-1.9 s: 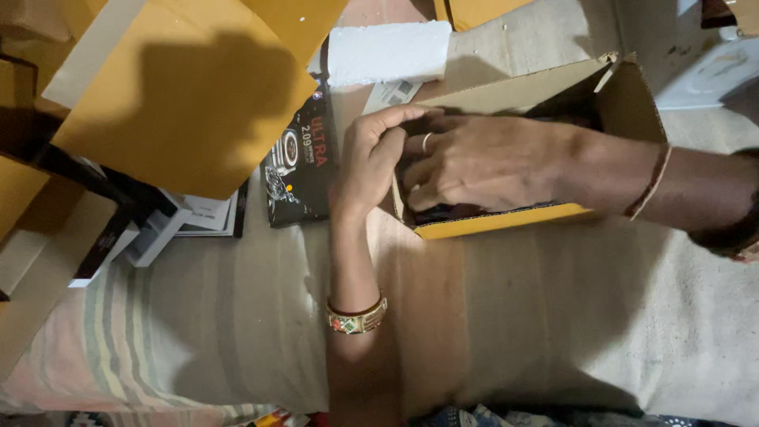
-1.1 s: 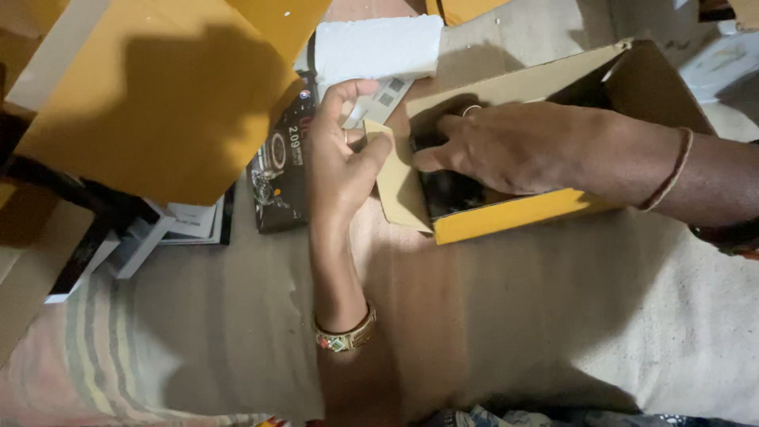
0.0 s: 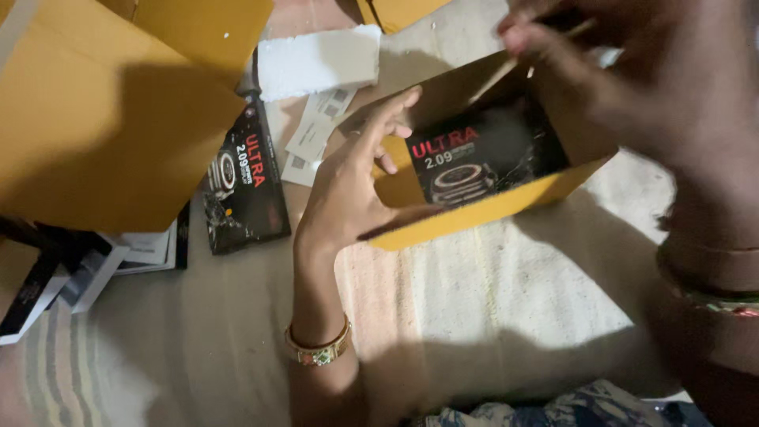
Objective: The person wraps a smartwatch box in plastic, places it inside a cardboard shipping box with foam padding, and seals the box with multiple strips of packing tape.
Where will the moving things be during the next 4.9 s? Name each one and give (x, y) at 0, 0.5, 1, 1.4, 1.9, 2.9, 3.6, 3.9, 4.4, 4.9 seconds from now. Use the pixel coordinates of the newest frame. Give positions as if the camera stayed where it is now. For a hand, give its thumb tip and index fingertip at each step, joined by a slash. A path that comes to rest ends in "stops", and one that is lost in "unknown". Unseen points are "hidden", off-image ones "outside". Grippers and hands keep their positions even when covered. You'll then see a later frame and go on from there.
left hand: (437, 207)/(404, 95) (444, 220)/(405, 95) (397, 154)/(387, 156) (405, 166)/(394, 157) (399, 207)/(377, 173) (376, 192)/(373, 178) (391, 171)/(362, 175) (391, 179)/(367, 176) (387, 186)/(368, 176) (710, 37)/outside
right hand: (529, 52)/(530, 38) (563, 156)/(534, 136) (550, 70)/(556, 37) (558, 40)/(564, 38) (594, 159)/(591, 107) (560, 144)/(539, 127) (549, 126)/(531, 79) (545, 134)/(531, 97) (552, 131)/(538, 110) (561, 132)/(585, 129)

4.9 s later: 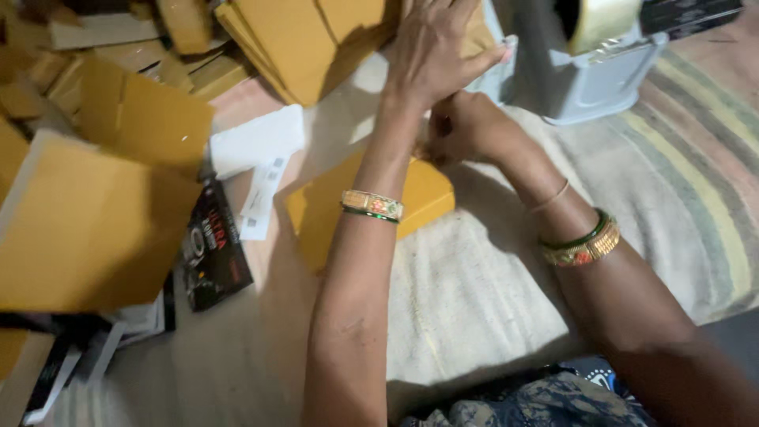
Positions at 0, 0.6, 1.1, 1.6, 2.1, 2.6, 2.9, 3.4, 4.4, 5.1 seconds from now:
yellow cardboard shipping box: (370, 202) (364, 205) (364, 205) (364, 205) (364, 205) (365, 198) (345, 187) (356, 191) (360, 190) (367, 193)
strip of brown packing tape: hidden hidden (484, 89) (525, 109) (322, 152) (356, 146) (346, 162) (354, 149) (365, 179) (365, 185)
left hand: (498, 65)/outside (435, 68)/outside (461, 79)/(452, 25) (456, 71)/(442, 29) (329, 119)/(324, 111) (367, 186)/(362, 175) (331, 182)/(332, 158) (351, 180)/(334, 161) (341, 182)/(332, 167) (339, 175)/(316, 158)
right hand: (423, 153)/(441, 146) (474, 26)/(491, 31) (509, 107)/(512, 119) (546, 121)/(555, 119) (337, 157)/(354, 157) (377, 146)/(390, 142) (376, 160)/(379, 152) (377, 144)/(382, 132) (392, 169)/(396, 161) (387, 172)/(395, 165)

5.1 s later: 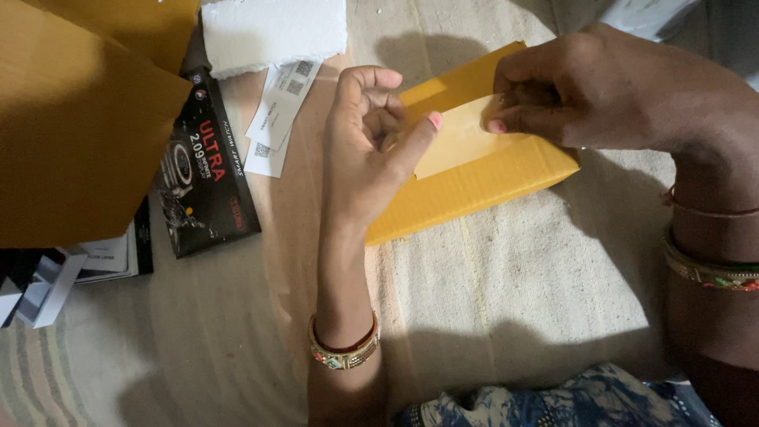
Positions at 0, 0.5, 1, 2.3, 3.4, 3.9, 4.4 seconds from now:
yellow cardboard shipping box: (457, 148) (459, 145) (459, 145) (450, 157) (443, 155) stops
strip of brown packing tape: (463, 138) (465, 134) (487, 128) stops
left hand: (436, 118)/(400, 81) (445, 136)/(387, 78) (442, 140)/(384, 89) (370, 143)/(353, 112) outside (618, 6)/outside (641, 12)/outside
right hand: (502, 125)/(508, 114) (500, 124)/(520, 94) (577, 92)/outside (358, 275)/(387, 142) outside (745, 2)/(729, 29) outside

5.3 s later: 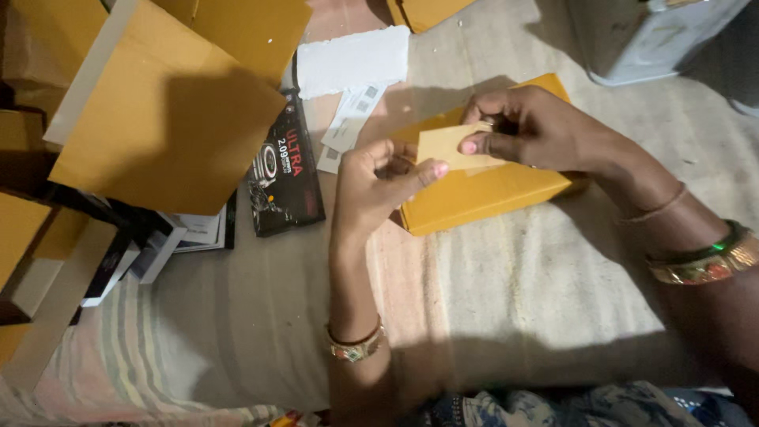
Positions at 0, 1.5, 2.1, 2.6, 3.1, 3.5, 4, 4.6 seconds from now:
strip of brown packing tape: (457, 149) (432, 165) (434, 163) (431, 165) (430, 168) (434, 161) (446, 163) (438, 173)
left hand: (440, 163)/(427, 157) (408, 176)/(398, 201) (409, 181)/(405, 198) (409, 182)/(403, 198) (401, 181)/(383, 208) (469, 176)/(439, 125) (527, 241)/(429, 156) (476, 232)/(373, 182)
right hand: (469, 152)/(467, 145) (463, 159)/(468, 143) (453, 161)/(466, 108) (452, 165)/(477, 97) (463, 160)/(479, 140) (469, 157)/(469, 142) (490, 180)/(497, 116) (553, 153)/(572, 98)

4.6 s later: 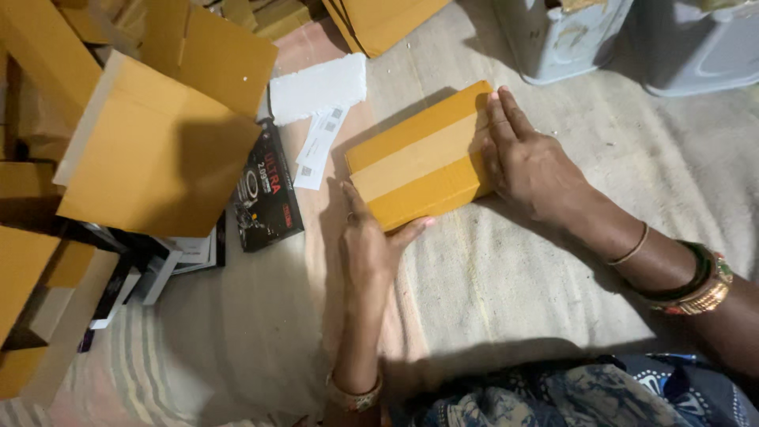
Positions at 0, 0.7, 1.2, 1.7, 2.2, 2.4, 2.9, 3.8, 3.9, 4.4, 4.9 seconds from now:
yellow cardboard shipping box: (427, 160) (435, 163) (435, 163) (435, 163) (432, 161) (431, 160) (432, 169) (434, 137) (431, 138) (426, 140) (438, 131)
strip of brown packing tape: (457, 142) (486, 132) (486, 132) (486, 132) (455, 143) (451, 143) (461, 157) (461, 191) (460, 191) (461, 198) (461, 187)
strip of brown packing tape: (394, 172) (386, 167) (386, 167) (386, 167) (396, 161) (398, 159) (396, 182) (431, 163) (429, 162) (420, 165) (434, 145)
strip of brown packing tape: hidden hidden (595, 44) (607, 27) (414, 49) (426, 46) (470, 38) (438, 120) (427, 125) (408, 126) (424, 99)
left hand: (432, 220)/(338, 187) (530, 17)/outside (535, 36)/outside (530, 37)/outside (383, 159)/(370, 167) (393, 157)/(387, 154) (387, 184)/(367, 161) (430, 130)/(395, 95) (425, 126)/(391, 92) (449, 170)/(386, 98) (434, 120)/(401, 88)
right hand: (486, 142)/(496, 92) outside (604, 63)/(605, 79) (614, 67)/(629, 66) (427, 74)/(437, 69) (442, 72)/(455, 71) (475, 63)/(478, 63) (501, 108)/(501, 69) (487, 110)/(467, 80) (455, 95)/(452, 69) (488, 138)/(447, 15)

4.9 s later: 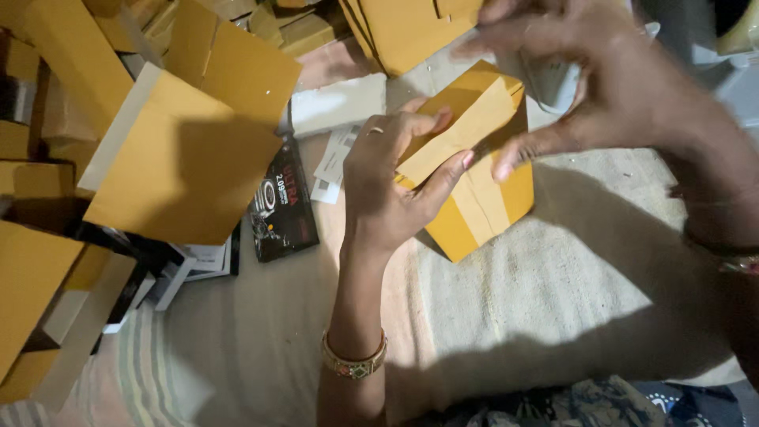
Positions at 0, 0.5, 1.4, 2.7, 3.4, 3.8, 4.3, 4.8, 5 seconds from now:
yellow cardboard shipping box: (468, 164) (451, 155) (441, 160) (421, 162) (456, 173) stops
strip of brown packing tape: (485, 216) (469, 190) (458, 188) (446, 182) (506, 162) (506, 162) (506, 162) (506, 162) (499, 165)
strip of brown packing tape: (471, 183) (444, 130) (403, 112) (405, 134) (501, 142) (501, 142) (501, 142) (501, 142) (499, 153)
strip of brown packing tape: (458, 134) (437, 131) (407, 138) (364, 115) hidden hidden hidden hidden hidden
strip of brown packing tape: hidden hidden hidden hidden hidden hidden (617, 73) (621, 94) (635, 68)
left hand: (466, 154)/(437, 123) (443, 143)/(409, 120) (394, 122)/(400, 96) (358, 135)/(349, 138) (399, 173)/(361, 169) (565, 86)/outside (557, 76)/(609, 11) (548, 97)/(523, 59) (500, 171)/(494, 144)
right hand: (517, 173)/(485, 57) (452, 171)/(444, 109) (420, 132)/(414, 110) (449, 178)/(454, 97) (547, 63)/(565, 75) (600, 21)/(616, 32) (629, 94)/(637, 111) (639, 111)/(652, 117) (642, 90)/(650, 92)

